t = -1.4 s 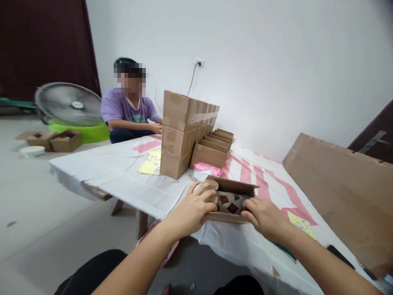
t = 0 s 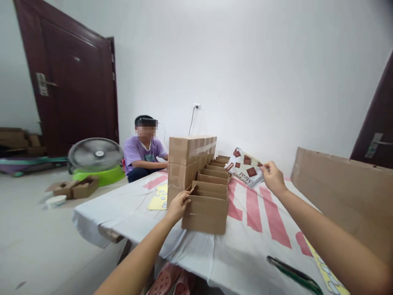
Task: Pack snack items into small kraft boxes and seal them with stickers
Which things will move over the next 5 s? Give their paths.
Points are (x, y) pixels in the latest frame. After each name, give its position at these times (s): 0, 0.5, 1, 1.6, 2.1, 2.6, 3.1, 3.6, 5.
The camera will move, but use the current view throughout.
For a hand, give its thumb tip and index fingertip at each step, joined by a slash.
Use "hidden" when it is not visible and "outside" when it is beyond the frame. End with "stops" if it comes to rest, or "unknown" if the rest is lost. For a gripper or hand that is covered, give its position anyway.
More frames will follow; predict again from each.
small kraft box: (206, 208) (208, 212) (208, 212) (208, 212) (212, 196) (212, 188) stops
white and brown snack pouch: (246, 168) (223, 173) (211, 198) (194, 230) (200, 213) (203, 202) stops
small kraft box with taped flaps: hidden hidden hidden (152, 212) (152, 212) (152, 212) (152, 212) hidden (216, 237)
left hand: (189, 200)/(191, 199) (221, 175)/(217, 166) (206, 199)/(208, 190) (194, 250)/(199, 222) (202, 228)/(205, 208) (207, 215)/(207, 198) (199, 200)/(198, 197) unknown
right hand: (262, 167)/(262, 167) (239, 167)/(238, 167) (250, 196)/(246, 190) (233, 252)/(230, 247) (230, 256)/(227, 250) (229, 255)/(226, 253) (229, 255)/(227, 256) (229, 254)/(227, 256) (245, 241)/(242, 239)

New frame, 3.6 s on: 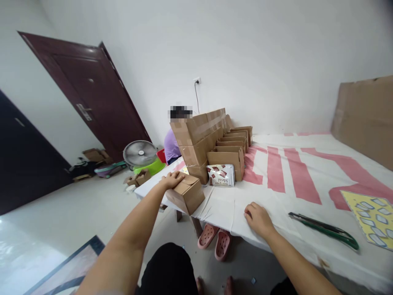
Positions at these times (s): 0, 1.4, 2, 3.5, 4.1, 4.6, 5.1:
small kraft box with taped flaps: hidden (231, 201) (247, 214) (251, 215) (247, 209) stops
green utility knife: (324, 229) (324, 229) (292, 186) (307, 192) (336, 230) stops
right hand: (247, 213)/(245, 215) (262, 202)/(260, 200) (289, 189)/(281, 181) (290, 203)/(276, 201) (318, 225)/(305, 217) (307, 217)/(304, 217) (329, 262)/(324, 258)

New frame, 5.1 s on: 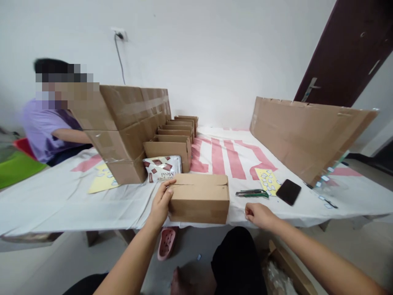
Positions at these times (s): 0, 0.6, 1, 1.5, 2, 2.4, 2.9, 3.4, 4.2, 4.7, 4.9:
small kraft box with taped flaps: (198, 198) (200, 202) (205, 199) (210, 197) (219, 196) (209, 192) (215, 189) (207, 187) (199, 188) (161, 184) (164, 179)
yellow snack box: hidden hidden hidden hidden hidden (206, 181) (206, 181) (206, 181) (194, 177) (198, 123) (191, 125)
left hand: (171, 189)/(174, 182) (172, 190)/(171, 180) (175, 190)/(174, 185) (192, 202)/(196, 186) (188, 210)/(202, 191) (181, 208)/(185, 189) (205, 207)/(210, 186) (179, 201)/(187, 199) (185, 198)/(189, 193) (154, 180)/(151, 176) (177, 136)/(167, 121)

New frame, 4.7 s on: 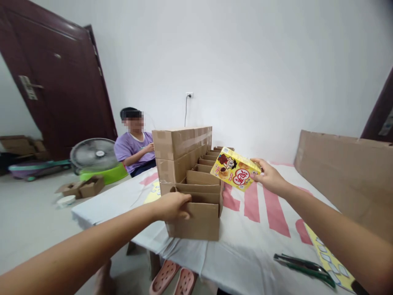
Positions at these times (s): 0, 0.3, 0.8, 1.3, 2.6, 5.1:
yellow snack box: (235, 169) (229, 167) (217, 166) (228, 171) (195, 228) (181, 200)
left hand: (189, 211)/(188, 205) (215, 171)/(209, 156) (215, 173)/(213, 164) (218, 177)/(216, 159) (189, 237)/(180, 220) (183, 226)/(179, 210)
right hand: (250, 174)/(248, 161) (244, 168)/(243, 156) unknown

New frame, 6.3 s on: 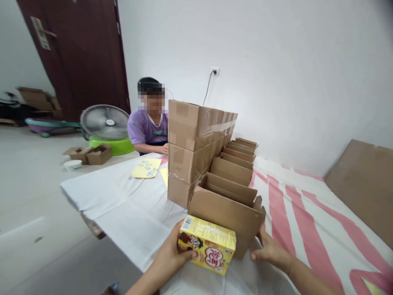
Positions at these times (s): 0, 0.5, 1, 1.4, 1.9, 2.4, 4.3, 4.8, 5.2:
small kraft box with taped flaps: (227, 211) (227, 200) (226, 201) (225, 196) (225, 196) (225, 196) (220, 191) (243, 203) (277, 217)
yellow snack box: (206, 244) (206, 245) (207, 245) (208, 247) (219, 227) (218, 222) (209, 225) stops
left hand: (196, 252)/(191, 219) (194, 252)/(193, 220) (194, 253)/(193, 223) (195, 251)/(196, 228) (193, 248)/(191, 221) (196, 261)/(201, 237) (197, 254)/(197, 233) stops
right hand: (253, 255)/(247, 212) (239, 221)/(245, 201) (247, 225)/(254, 206) (238, 254)/(240, 224) (229, 246)/(232, 232) (228, 239)/(231, 225) (240, 211)/(246, 190) (262, 213)/(257, 204) (304, 231)/(297, 230)

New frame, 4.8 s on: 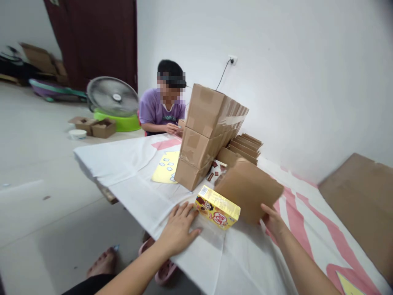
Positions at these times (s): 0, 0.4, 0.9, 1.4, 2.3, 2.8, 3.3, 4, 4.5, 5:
small kraft box with taped flaps: (249, 192) (277, 209) (272, 221) (275, 232) (281, 255) (280, 253) (281, 250) (253, 195) (228, 184) (232, 181)
yellow snack box: (217, 208) (217, 208) (217, 208) (217, 208) (217, 208) (217, 208) (217, 208) (217, 208) (217, 208) (216, 197)
small blue sticker: hidden (246, 226) (246, 226) (246, 226) (245, 251) (245, 250) (243, 253) (222, 235) (212, 223) (204, 217)
left hand: (199, 230)/(199, 212) (199, 229)/(199, 212) (200, 229)/(199, 212) (203, 227)/(206, 222) (250, 266)/(245, 250) (249, 256)/(244, 252) (241, 250)/(238, 252) (222, 236)/(221, 230) (213, 223)/(210, 213) (207, 215)/(201, 208)
right hand: (262, 204)/(257, 196) (296, 225)/(289, 224) (302, 216)/(306, 204) unknown

